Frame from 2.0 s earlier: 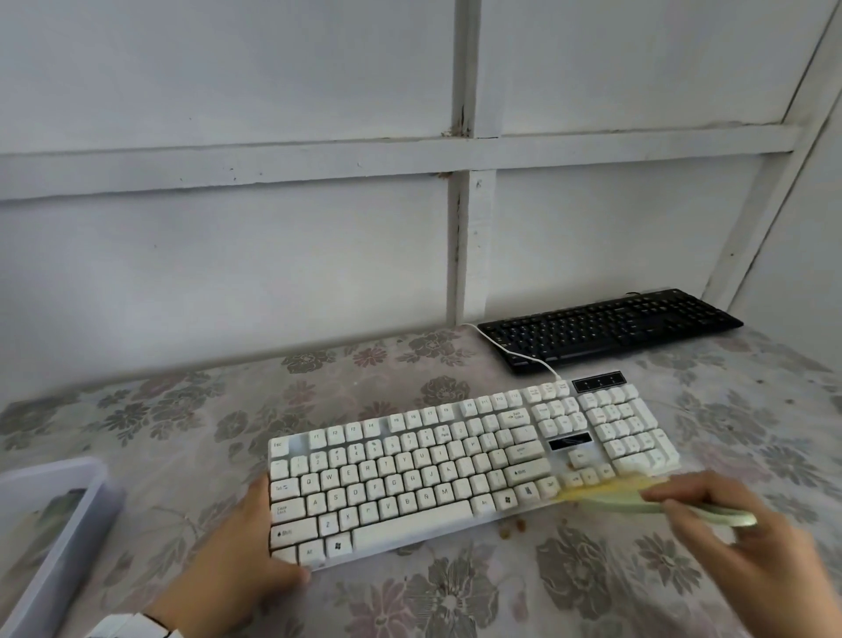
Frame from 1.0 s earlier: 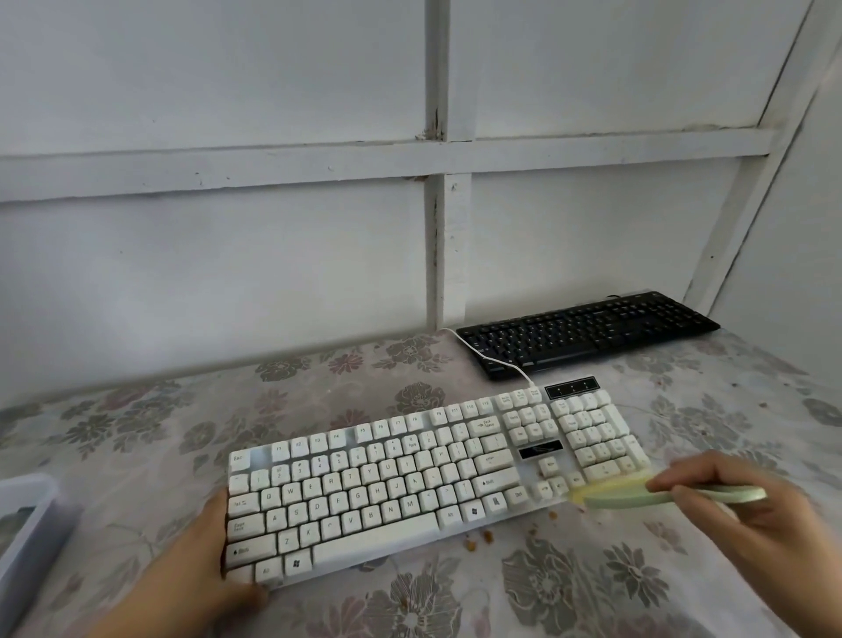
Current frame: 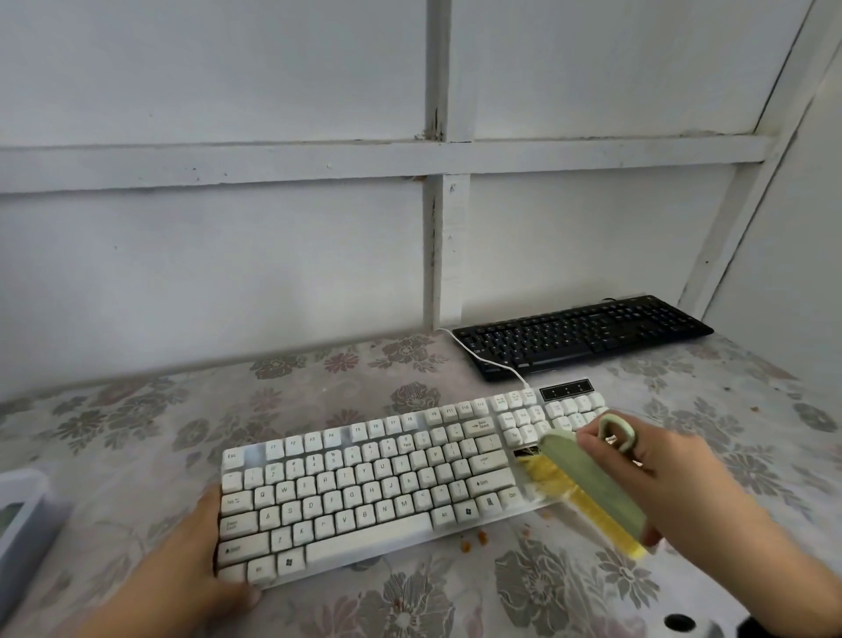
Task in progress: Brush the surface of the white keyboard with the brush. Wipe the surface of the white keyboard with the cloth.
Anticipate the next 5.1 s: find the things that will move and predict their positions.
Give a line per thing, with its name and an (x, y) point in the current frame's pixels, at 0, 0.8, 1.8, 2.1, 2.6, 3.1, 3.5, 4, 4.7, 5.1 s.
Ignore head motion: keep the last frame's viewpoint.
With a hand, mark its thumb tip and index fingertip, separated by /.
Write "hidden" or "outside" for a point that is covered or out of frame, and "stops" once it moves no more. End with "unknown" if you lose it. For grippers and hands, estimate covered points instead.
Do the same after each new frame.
green hand brush with yellow bristles: (593, 489) (656, 449) (686, 431) (646, 477) (703, 437) (469, 484) (101, 462) outside outside outside
grey cloth: (7, 517) (7, 517) (7, 517) (7, 517) (7, 517) (7, 517) (7, 517) (7, 517) (7, 517) outside
left hand: (253, 592)/(258, 463) (257, 594)/(264, 460) (239, 619)/(254, 499) (238, 611)/(229, 528) (233, 619)/(216, 513) (47, 627)/(66, 486) outside outside outside outside
right hand: (578, 439)/(585, 463) (682, 410)/(652, 418) (795, 424)/(695, 412) (690, 489)/(690, 479) (748, 462)/(737, 443) (484, 454)/(468, 450) (120, 409)/(120, 407) outside outside/(28, 526) outside/(1, 523)

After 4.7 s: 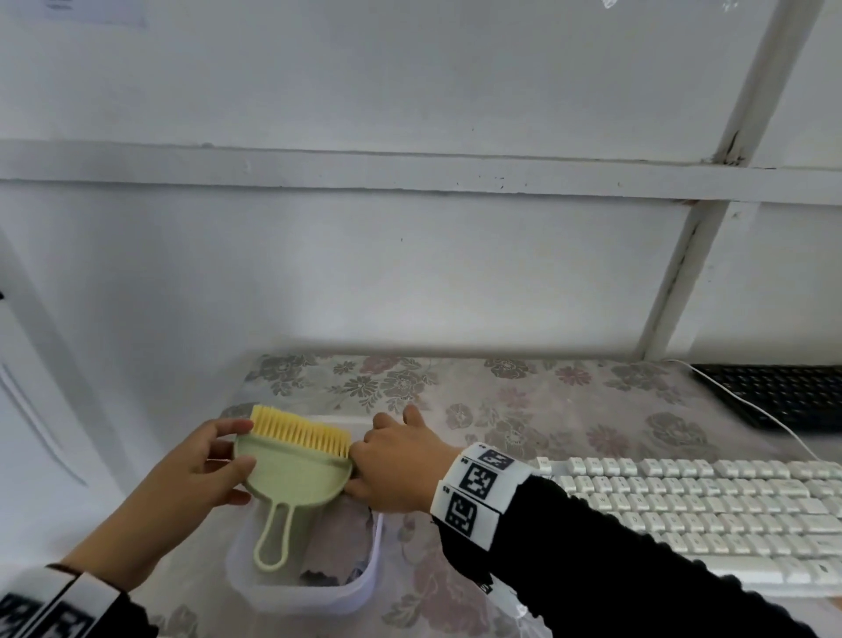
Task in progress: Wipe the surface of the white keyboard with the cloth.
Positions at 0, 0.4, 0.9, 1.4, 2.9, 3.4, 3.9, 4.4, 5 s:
green hand brush with yellow bristles: (292, 467) (275, 466) (293, 459) (318, 478) (359, 477) stops
grey cloth: (338, 542) (343, 537) (399, 433) (607, 438) (684, 467) (841, 473) (698, 472) (623, 473) (833, 466)
white keyboard: (724, 518) (724, 518) (724, 518) (724, 518) (743, 528) (749, 525) (739, 524) (765, 521) (771, 528)
left hand: (250, 457)/(261, 432) (233, 463)/(242, 427) (251, 458)/(262, 417) (288, 481)/(288, 432) (623, 585)/(561, 449) (624, 592)/(559, 459) (625, 593)/(556, 460) (625, 595)/(562, 463) (696, 611)/(571, 460)
right hand: (350, 475)/(376, 466) (336, 512)/(354, 458) (392, 405)/(401, 373) (608, 416)/(572, 384) (655, 455)/(654, 460) (812, 456)/(794, 461) (659, 457)/(643, 457) (592, 459)/(607, 468) (818, 460)/(801, 466)

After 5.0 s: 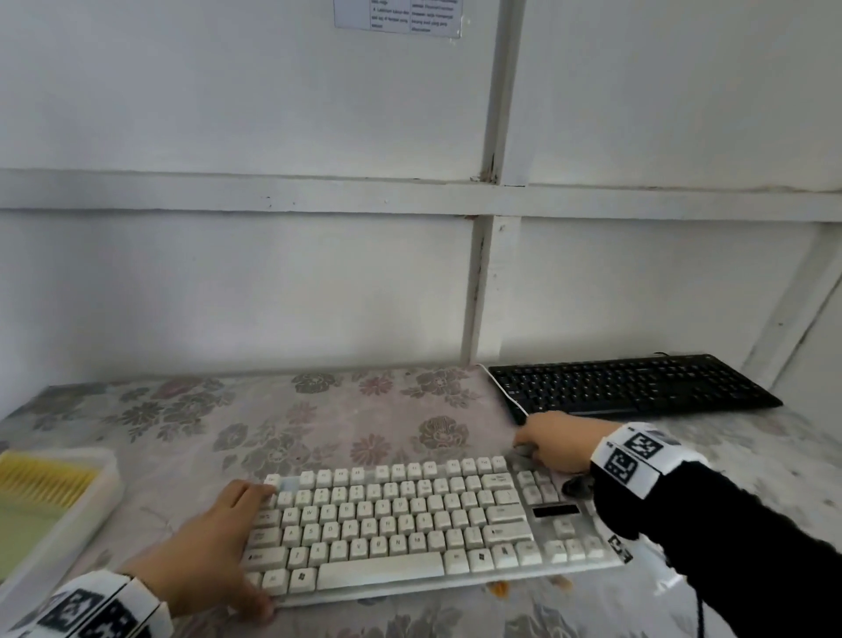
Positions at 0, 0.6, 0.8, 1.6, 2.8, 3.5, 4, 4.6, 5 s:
grey cloth: (530, 458) (595, 452) (583, 447) (292, 475) (277, 491) (307, 486) (420, 468) (441, 472) (392, 445)
left hand: (281, 620)/(290, 475) (286, 604)/(292, 475) (286, 601)/(291, 475) (290, 596)/(274, 457) (285, 608)/(282, 474) (282, 602)/(283, 475) (275, 619)/(280, 476) (286, 602)/(284, 476) (286, 615)/(279, 474)
right hand: (531, 452)/(528, 459) (610, 443)/(605, 452) (583, 436)/(566, 441) (303, 463)/(297, 471) (288, 470)/(293, 471) (327, 479)/(325, 497) (424, 457)/(416, 470) (436, 462)/(428, 470) (384, 453)/(399, 464)

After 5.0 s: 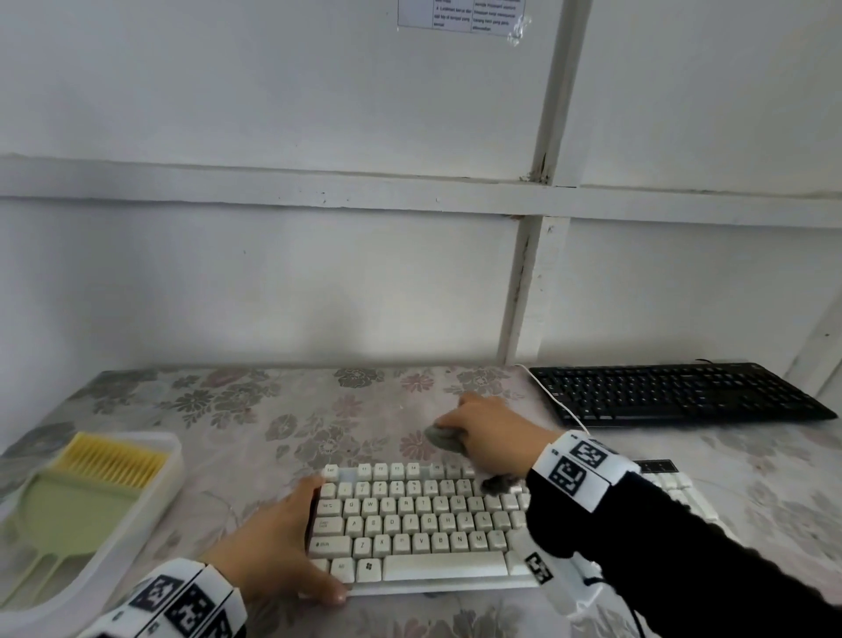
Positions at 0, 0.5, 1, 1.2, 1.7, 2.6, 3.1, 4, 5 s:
grey cloth: (450, 441) (533, 470) (562, 457) (518, 473) (541, 471) (680, 464) (681, 464) (333, 495) (428, 490)
right hand: (441, 448)/(458, 460) (540, 466)/(522, 466) (558, 462)/(541, 464) (528, 472)/(512, 475) (550, 469)/(527, 464) (666, 458)/(661, 470) (666, 457)/(674, 476) (356, 482)/(339, 484) (435, 482)/(424, 505)

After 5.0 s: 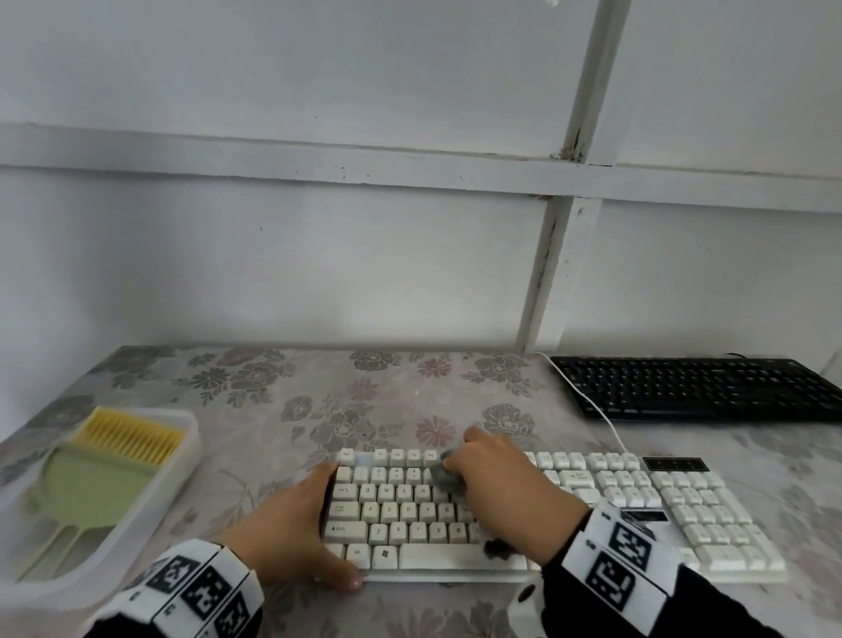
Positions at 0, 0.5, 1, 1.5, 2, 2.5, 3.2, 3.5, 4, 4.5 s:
grey cloth: (447, 480) (385, 477) (367, 475) (346, 478) (457, 480) (537, 482) (488, 480) (575, 482) (514, 480) (603, 480)
white keyboard: (553, 510) (546, 510) (551, 512) (548, 511) (543, 516) (539, 520) (538, 518) (537, 519) (536, 521) (522, 520)
left hand: (373, 576)/(363, 454) (369, 578)/(361, 450) (370, 579)/(366, 457) (367, 574)/(362, 465) (374, 586)/(352, 451) (373, 579)/(359, 450) (372, 583)/(356, 452) (375, 585)/(359, 456) (371, 589)/(360, 452) (360, 562)/(343, 454)
right hand: (454, 472)/(442, 495) (409, 491)/(390, 474) (378, 478)/(379, 491) (371, 477)/(352, 473) (463, 466)/(456, 476) (540, 475)/(528, 485) (495, 476)/(482, 485) (571, 473)/(567, 485) (512, 474)/(513, 494) (606, 471)/(598, 489)

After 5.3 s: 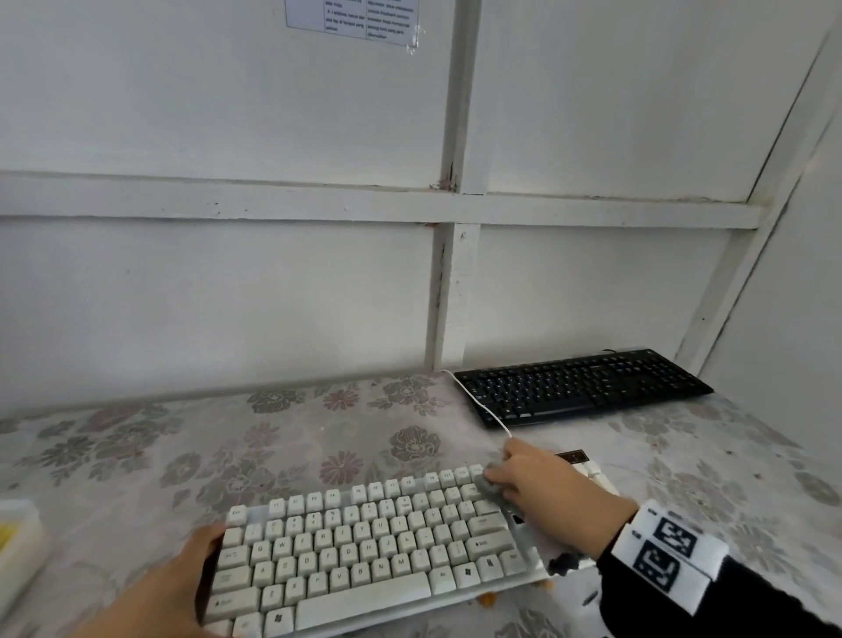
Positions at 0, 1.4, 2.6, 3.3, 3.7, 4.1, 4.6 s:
grey cloth: (491, 488) (495, 476) (339, 541) (337, 545) (239, 571) (386, 534) (394, 535)
white keyboard: (425, 546) (429, 544) (442, 534) stops
left hand: (244, 627)/(233, 513) outside/(252, 510) outside/(247, 510) stops
right hand: (495, 482)/(497, 505) (480, 465)/(471, 468) (341, 525)/(345, 547) (336, 531)/(334, 538) (248, 544)/(253, 543) (379, 520)/(376, 526) (401, 509)/(398, 519)

